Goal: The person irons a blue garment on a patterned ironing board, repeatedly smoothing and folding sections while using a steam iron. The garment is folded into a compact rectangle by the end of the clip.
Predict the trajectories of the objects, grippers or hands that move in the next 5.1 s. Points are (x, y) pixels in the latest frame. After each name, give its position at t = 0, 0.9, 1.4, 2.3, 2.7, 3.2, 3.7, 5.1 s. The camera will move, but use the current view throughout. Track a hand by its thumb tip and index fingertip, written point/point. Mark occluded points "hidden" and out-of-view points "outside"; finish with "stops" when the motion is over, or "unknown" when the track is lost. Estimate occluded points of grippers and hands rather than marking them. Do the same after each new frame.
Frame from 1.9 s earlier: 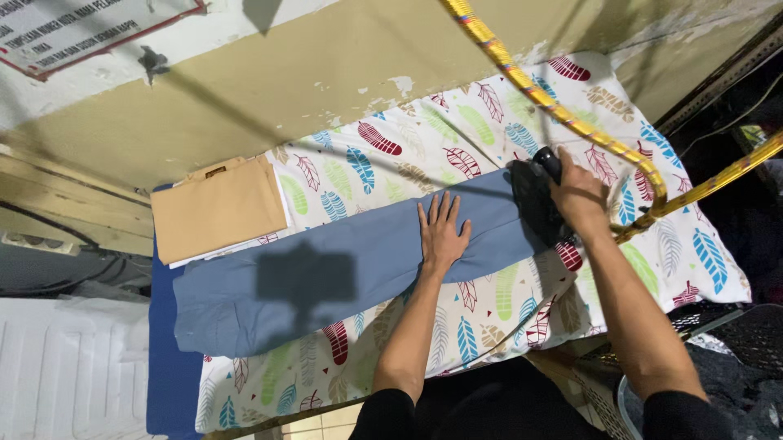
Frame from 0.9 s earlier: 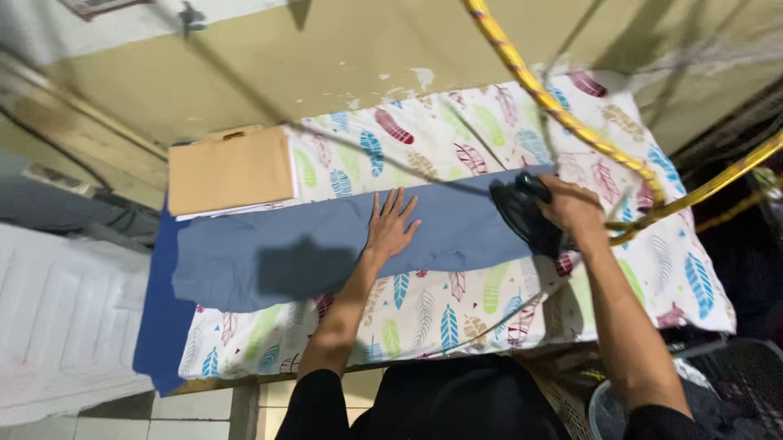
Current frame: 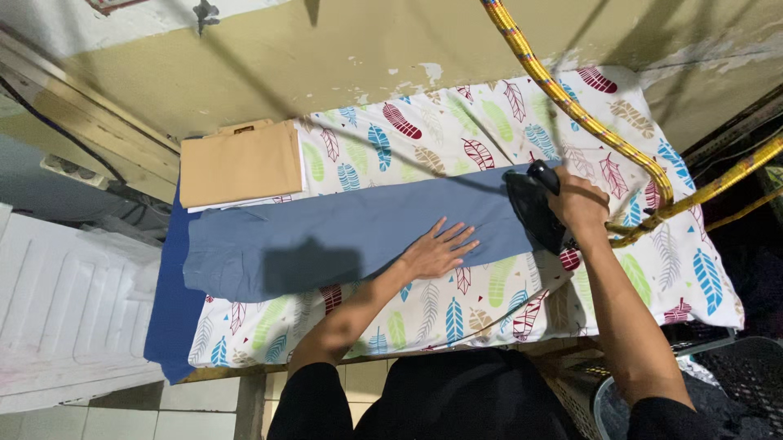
black steam iron: (538, 205) (527, 202) (517, 199) (493, 204) (489, 202) (480, 195) (465, 191) (516, 196)
left hand: (463, 262)/(479, 240) (422, 206)/(414, 180) (423, 209)/(414, 182) (423, 210)/(410, 181) (416, 204)/(409, 183) (407, 203)/(406, 190) (403, 201)/(393, 177) (391, 194)/(383, 176)
right hand: (547, 192)/(557, 178) (537, 189)/(546, 169) (530, 187)/(534, 167) (495, 194)/(494, 176) (492, 193)/(492, 181) (488, 183)/(492, 168) (468, 182)/(472, 167) (529, 182)/(531, 166)

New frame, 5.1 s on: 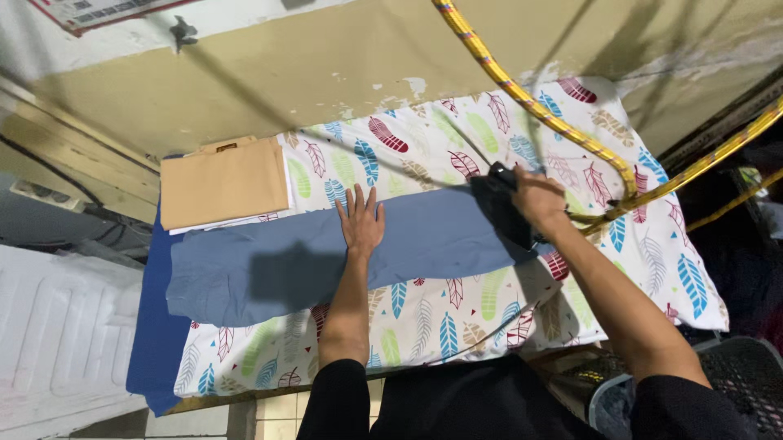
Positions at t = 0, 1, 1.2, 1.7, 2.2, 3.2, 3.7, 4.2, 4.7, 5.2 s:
black steam iron: (505, 205) (546, 196) (540, 210) (530, 214) (517, 218) (514, 211) (513, 225) (517, 214) (512, 217) (482, 220)
left hand: (382, 206)/(373, 188) (458, 235)/(455, 207) (458, 235)/(455, 206) (465, 239)/(451, 201) (465, 244)/(443, 199) (469, 253)/(450, 220) (471, 262)/(445, 209) (471, 257)/(447, 217) (465, 247)/(454, 224) (468, 266)/(469, 247)
right hand: (518, 191)/(519, 176) (560, 181)/(562, 172) (550, 197)/(552, 186) (537, 205)/(541, 185) (522, 211)/(524, 196) (520, 199)/(524, 188) (519, 217)/(517, 200) (527, 202)/(530, 190) (527, 211)/(522, 192) (488, 212)/(479, 190)

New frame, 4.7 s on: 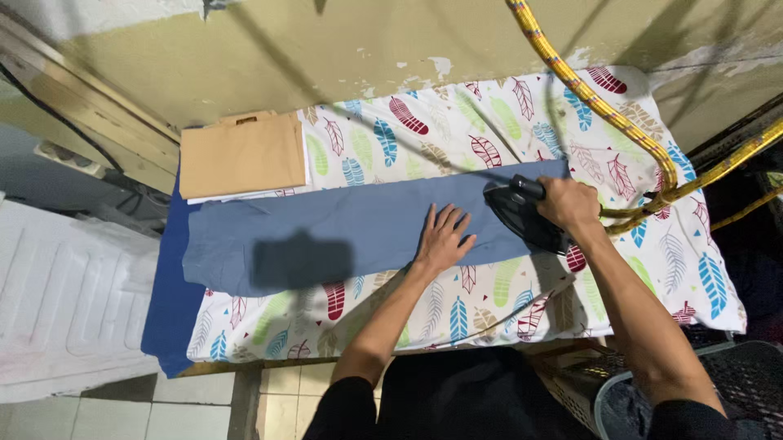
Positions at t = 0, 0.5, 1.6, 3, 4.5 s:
black steam iron: (527, 213) (497, 215) (515, 195) (600, 173) (560, 182)
left hand: (476, 239)/(467, 216) (479, 259)/(481, 239) (474, 260)/(478, 243) (399, 219)/(391, 197) (368, 194)/(367, 180)
right hand: (544, 207)/(539, 188) (503, 206)/(496, 183) (524, 177)/(526, 162) (609, 157)/(624, 152) (437, 178)/(442, 173)

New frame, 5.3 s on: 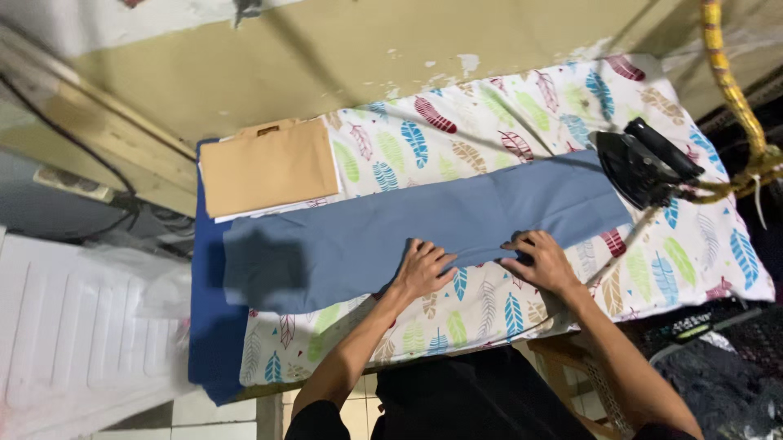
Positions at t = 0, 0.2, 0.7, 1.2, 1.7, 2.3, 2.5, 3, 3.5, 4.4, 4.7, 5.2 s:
black steam iron: (642, 164) (642, 164) (650, 159) (660, 153) (639, 161) (481, 208) (467, 209) (453, 212) (436, 215) (398, 213) (413, 211) (549, 199)
left hand: (454, 269)/(452, 256) (474, 252)/(470, 246) (521, 231)/(521, 218) (526, 231)/(525, 216) (525, 235)/(520, 215) (405, 229)/(379, 203) (406, 234)/(376, 205) (392, 240)/(357, 204) (385, 236)/(351, 203) (360, 221)/(339, 198) (367, 224)/(344, 202) (372, 230)/(354, 207)
right hand: (508, 263)/(510, 248) (553, 211)/(553, 197) (655, 163)/(674, 153) (659, 150)/(666, 142) (639, 157)/(646, 141) (487, 198)/(486, 178) (480, 197)/(482, 182) (471, 202)/(468, 182) (456, 203)/(454, 187) (416, 202)/(413, 185) (426, 194)/(426, 184) (560, 183)/(568, 171)

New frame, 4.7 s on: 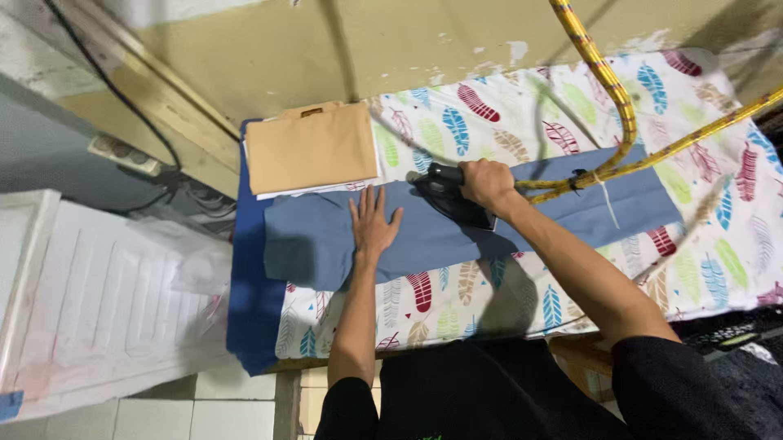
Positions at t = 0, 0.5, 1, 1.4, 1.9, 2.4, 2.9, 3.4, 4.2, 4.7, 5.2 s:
black steam iron: (456, 196) (589, 195) (564, 213) (557, 231) (604, 234) (643, 222) (631, 212) (594, 208) (553, 194) (545, 203) (544, 201)
left hand: (400, 210)/(379, 187) (406, 216)/(389, 192) (479, 233)/(472, 205) (478, 232)/(471, 204) (475, 233)/(469, 205) (476, 233)/(470, 206) (475, 231)/(468, 204) (473, 228)/(466, 200) (427, 231)/(421, 213) stops
right hand: (464, 184)/(464, 174) (601, 183)/(610, 172) (581, 211)/(573, 186) (573, 224)/(568, 205) (626, 233)/(626, 218) (659, 215)/(666, 206) (643, 203)/(653, 195) (613, 207)/(616, 190) (566, 190)/(573, 184) (558, 189)/(561, 176) (559, 192)/(561, 178)

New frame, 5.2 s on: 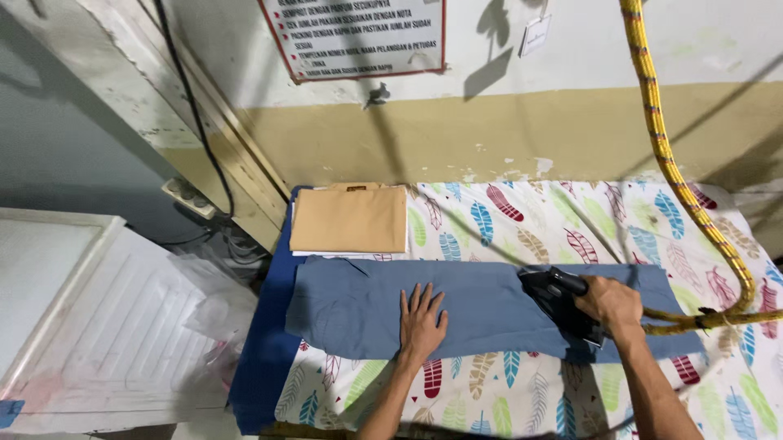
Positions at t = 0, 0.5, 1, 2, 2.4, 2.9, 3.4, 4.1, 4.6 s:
black steam iron: (564, 306) (553, 310) (534, 299) (535, 300) (544, 292) (508, 303) (513, 301) (511, 305) (510, 299)
right hand: (578, 300)/(581, 286) (570, 311)/(565, 292) (546, 298)/(549, 281) (549, 293)/(553, 276) (567, 291)/(564, 271) (524, 296)/(522, 281) (527, 292)/(526, 274) (526, 298)/(526, 280) (524, 291)/(527, 280)

